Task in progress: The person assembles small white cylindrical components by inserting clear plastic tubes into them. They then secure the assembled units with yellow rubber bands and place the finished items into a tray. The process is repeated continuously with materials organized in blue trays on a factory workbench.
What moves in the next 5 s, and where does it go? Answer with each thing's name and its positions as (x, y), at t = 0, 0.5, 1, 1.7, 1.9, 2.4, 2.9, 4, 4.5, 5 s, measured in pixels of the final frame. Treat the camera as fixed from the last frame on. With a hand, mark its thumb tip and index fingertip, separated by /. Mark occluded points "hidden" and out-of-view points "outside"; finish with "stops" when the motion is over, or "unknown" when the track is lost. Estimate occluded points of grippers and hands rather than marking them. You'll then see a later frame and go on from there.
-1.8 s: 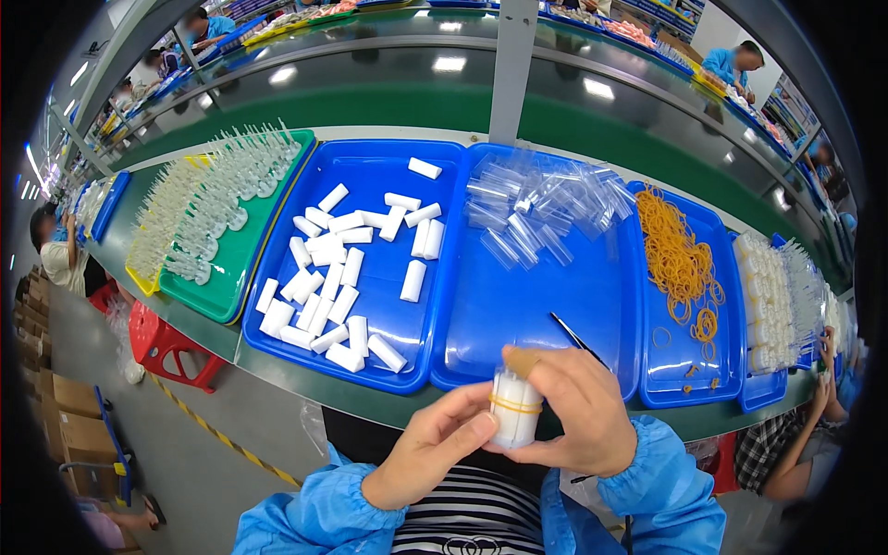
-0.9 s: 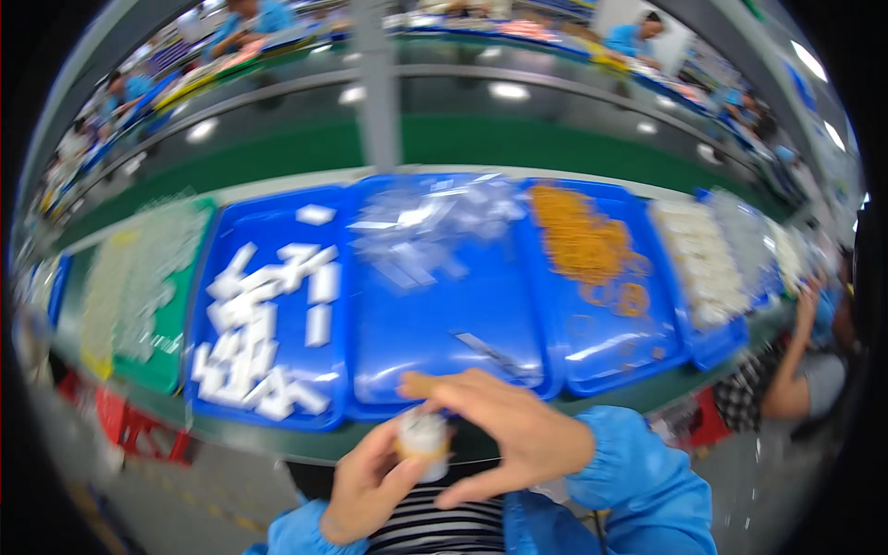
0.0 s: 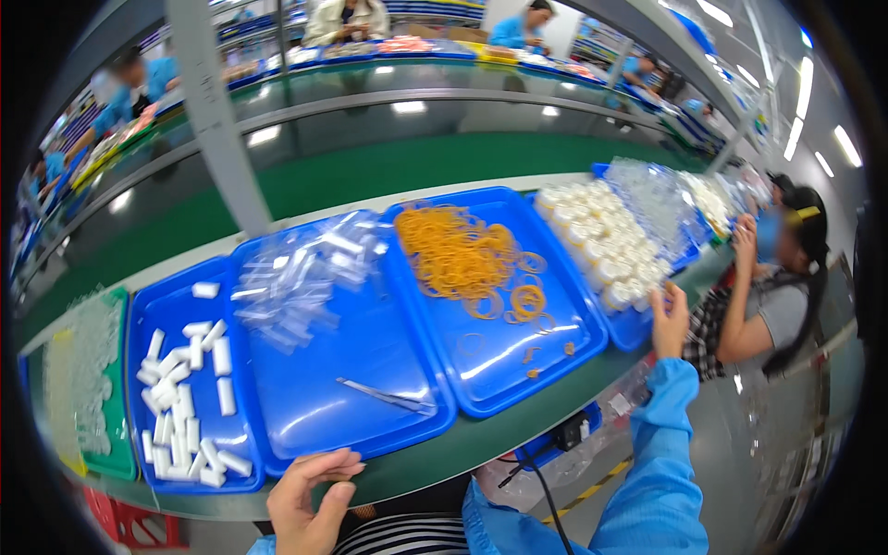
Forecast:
pronged plastic holder for white pieces: hidden hidden (91, 428) (169, 502) (238, 510) (256, 504) (218, 497) (206, 502) (233, 501) (258, 495)
white cylindrical piece: (226, 397) (226, 397) (238, 399) (214, 402) (213, 434) (252, 515) (222, 491) (209, 494) (237, 497) hidden
white cylindrical piece: (198, 465) (198, 465) (198, 465) (198, 465) (198, 465) (198, 465) (198, 465) (198, 465) (208, 477) (223, 491)
left hand: (347, 485)/(342, 454) (147, 456)/(138, 447) (107, 434)/(100, 430) (192, 524)/(168, 514) (263, 538)/(244, 532) (273, 527)/(245, 525) (244, 521)/(224, 522) (229, 522)/(204, 521) (257, 525)/(245, 524) (282, 528)/(274, 524)

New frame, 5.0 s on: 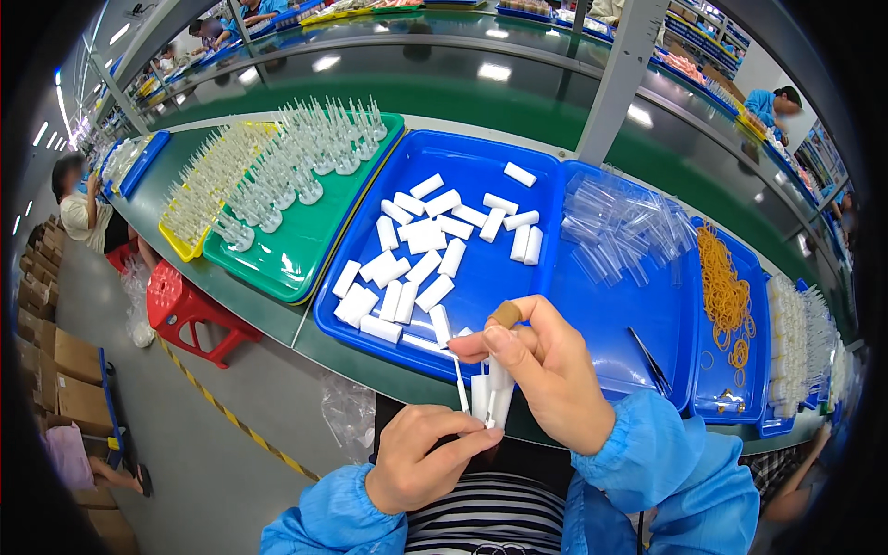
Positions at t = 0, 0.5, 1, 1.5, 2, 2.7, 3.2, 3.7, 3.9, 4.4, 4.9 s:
pronged plastic holder for white pieces: (484, 395) (492, 394) (490, 397) (471, 389) (433, 350) (480, 385) (430, 363) (422, 352) (463, 377) (503, 392) (568, 417)
white cylindrical piece: (469, 337) (469, 337) (469, 337) (474, 327) (479, 317) (503, 379) (442, 360) hidden hidden hidden hidden
white cylindrical piece: hidden hidden hidden hidden hidden hidden hidden hidden (491, 285) (517, 397) (575, 430)
left hand: (472, 439)/(495, 435) (474, 441)/(499, 428) (473, 432)/(494, 427) (464, 416)/(441, 407) (436, 387)/(444, 376) (474, 430)/(494, 416) (431, 398)/(426, 392) (425, 396)/(442, 378) (450, 421)/(472, 410) (479, 424)/(491, 418) (543, 439)/(552, 397)
right hand: (494, 329)/(488, 328) (508, 358)/(511, 340) (502, 377)/(513, 357) (490, 386)/(496, 344) (480, 333)/(482, 303) (498, 379)/(503, 349) (467, 317)/(448, 291) (468, 302)/(458, 281) (492, 288)/(484, 260) (522, 402)/(520, 363) (577, 448)/(585, 409)

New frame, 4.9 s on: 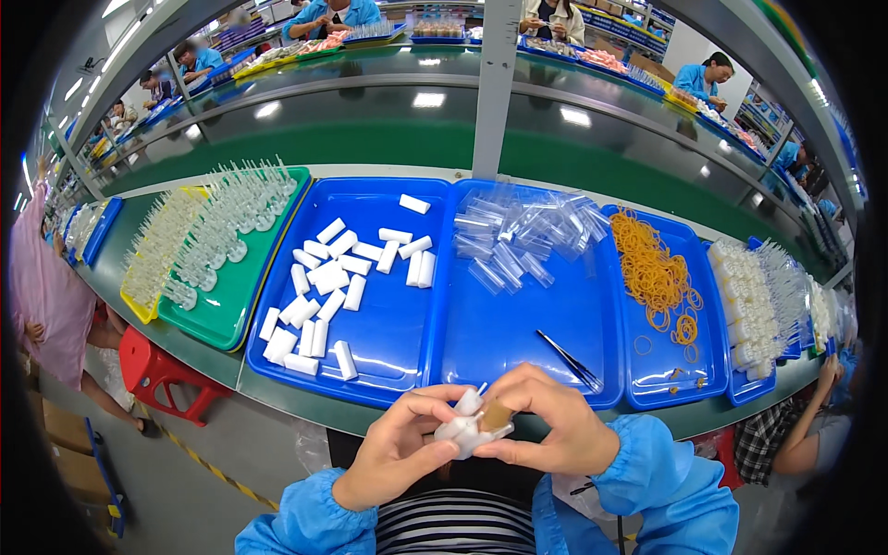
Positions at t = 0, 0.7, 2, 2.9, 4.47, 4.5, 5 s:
pronged plastic holder for white pieces: (469, 426) (441, 404) (439, 407) (438, 409) (458, 419) (458, 419) (452, 409)
clear plastic tube: hidden hidden (486, 394) (475, 408) (475, 433) (475, 433) (466, 423)
left hand: (449, 448)/(451, 408) (453, 434)/(449, 399) (435, 431)/(436, 401) (445, 430)/(447, 402) (450, 442)/(449, 403) (450, 440)/(449, 402) (439, 431)/(437, 399)
right hand: (483, 455)/(483, 417) (462, 421)/(463, 396) (480, 409)/(489, 379) (474, 415)/(482, 391) (486, 417)/(469, 398) (483, 417)/(467, 397) (480, 287)/(474, 276)

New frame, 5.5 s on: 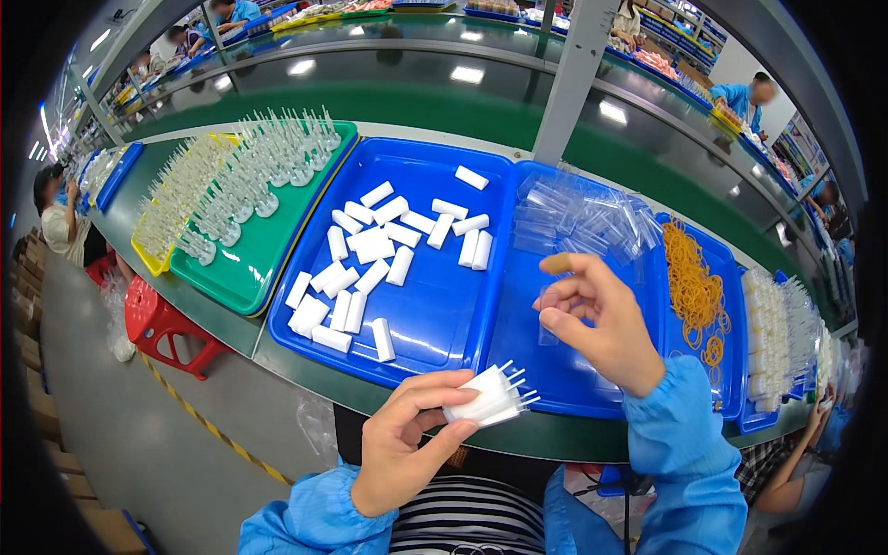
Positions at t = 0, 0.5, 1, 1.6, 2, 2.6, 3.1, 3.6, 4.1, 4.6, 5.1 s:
pronged plastic holder for white pieces: (484, 398) (488, 399) (492, 401) (495, 401) (500, 392) (519, 400) (524, 398) (512, 390) (493, 392) stops
clear plastic tube: (551, 323) (549, 378) (540, 397) (530, 401) (526, 398) hidden hidden hidden hidden hidden hidden
clear plastic tube: hidden hidden hidden hidden hidden hidden hidden hidden (566, 318) (545, 384) (533, 395)
left hand: (471, 426)/(468, 391) (477, 427)/(470, 397) (489, 421)/(486, 395) (491, 415)/(489, 388) (493, 420)/(490, 388) (502, 444)/(479, 405) (506, 438)/(501, 393) (494, 413)/(501, 372) (489, 418)/(490, 389) (489, 422)/(489, 394) (491, 425)/(491, 391)
right hand: (541, 323)/(546, 287) (531, 374)/(565, 350) (519, 393)/(562, 370) (513, 393)/(561, 372) (514, 396)/(555, 359) (519, 418)/(554, 376) (524, 426)/(549, 389) (571, 287)/(575, 266) (553, 331)/(562, 287) (527, 394)/(550, 363) (534, 397)/(546, 370)

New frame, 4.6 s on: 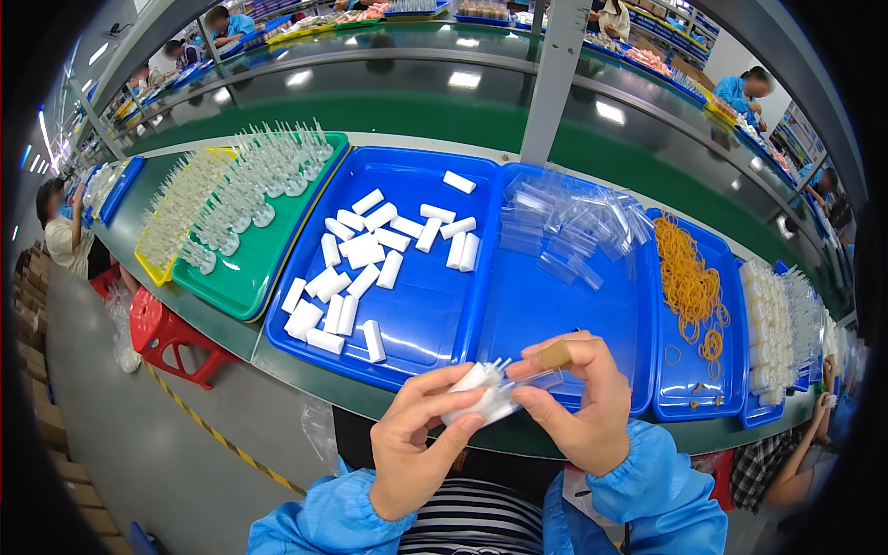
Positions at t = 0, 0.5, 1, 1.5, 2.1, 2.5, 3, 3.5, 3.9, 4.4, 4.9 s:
pronged plastic holder for white pieces: (480, 394) (486, 391) (506, 412) (500, 401) (479, 389) (477, 387) (475, 388) (476, 380) (487, 373) (527, 392) (515, 403)
clear plastic tube: hidden hidden hidden hidden (553, 320) (528, 369) (520, 394) (501, 372) hidden hidden hidden
left hand: (478, 419)/(476, 391) (480, 423)/(478, 389) (488, 451)/(473, 419) (485, 429)/(494, 388) (475, 416)/(478, 382) (476, 412)/(476, 379) (477, 413)/(476, 385) (474, 400)/(472, 365) (493, 406)/(481, 353) (496, 396)/(506, 367) (509, 407)/(515, 376)
right hand: (514, 392)/(536, 360) (521, 394)/(532, 367) (514, 436)/(533, 391) (545, 372)/(547, 343) (544, 329)/(547, 297) (514, 389)/(538, 337) (509, 405)/(535, 367) (497, 398)/(516, 338) (483, 398)/(507, 329) (509, 425)/(536, 359) (500, 430)/(522, 375)

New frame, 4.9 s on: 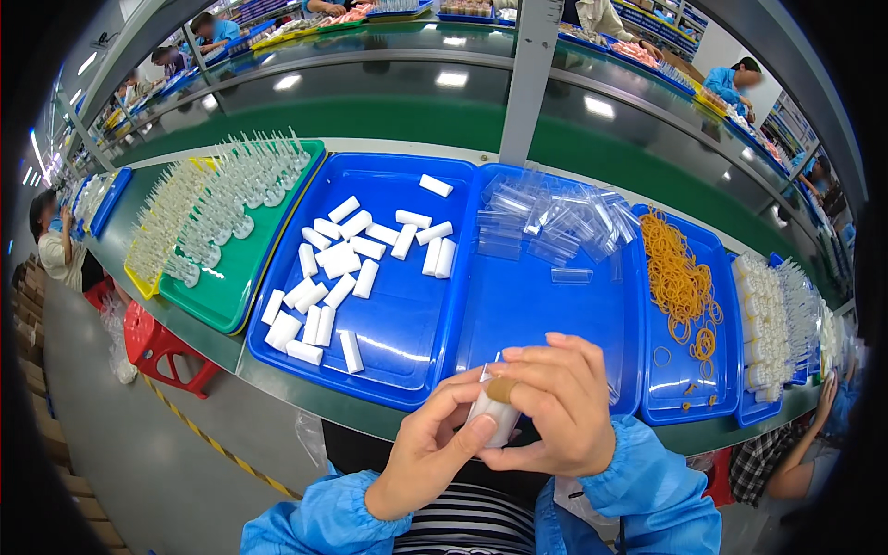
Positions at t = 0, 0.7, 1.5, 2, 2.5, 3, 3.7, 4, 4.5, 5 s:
pronged plastic holder for white pieces: (493, 413) (465, 403) (458, 406) (456, 403) (458, 381) (476, 406) (492, 455) (491, 436) (485, 444) (480, 450)
clear plastic tube: (570, 275) (560, 304) (508, 395) (493, 408) (470, 381) hidden hidden hidden hidden hidden
yellow rubber band: hidden hidden hidden hidden hidden hidden (724, 342) (724, 342) (704, 333) (703, 342)
left hand: (486, 418)/(493, 385) (470, 427)/(476, 393) (463, 427)/(464, 395) (462, 424)/(464, 396) (469, 418)/(456, 358) (449, 416)/(464, 373) (514, 473)/(514, 413) (528, 466)/(518, 441) (526, 471)/(521, 442) (515, 479)/(513, 439)
right hand: (479, 440)/(496, 386) (567, 329)/(561, 282) (499, 409)/(518, 369) (491, 422)/(502, 401) (474, 422)/(489, 340) (470, 444)/(483, 371) (495, 481)/(499, 420) (632, 380)/(641, 352) (688, 334)/(691, 333) (704, 335)/(703, 334)

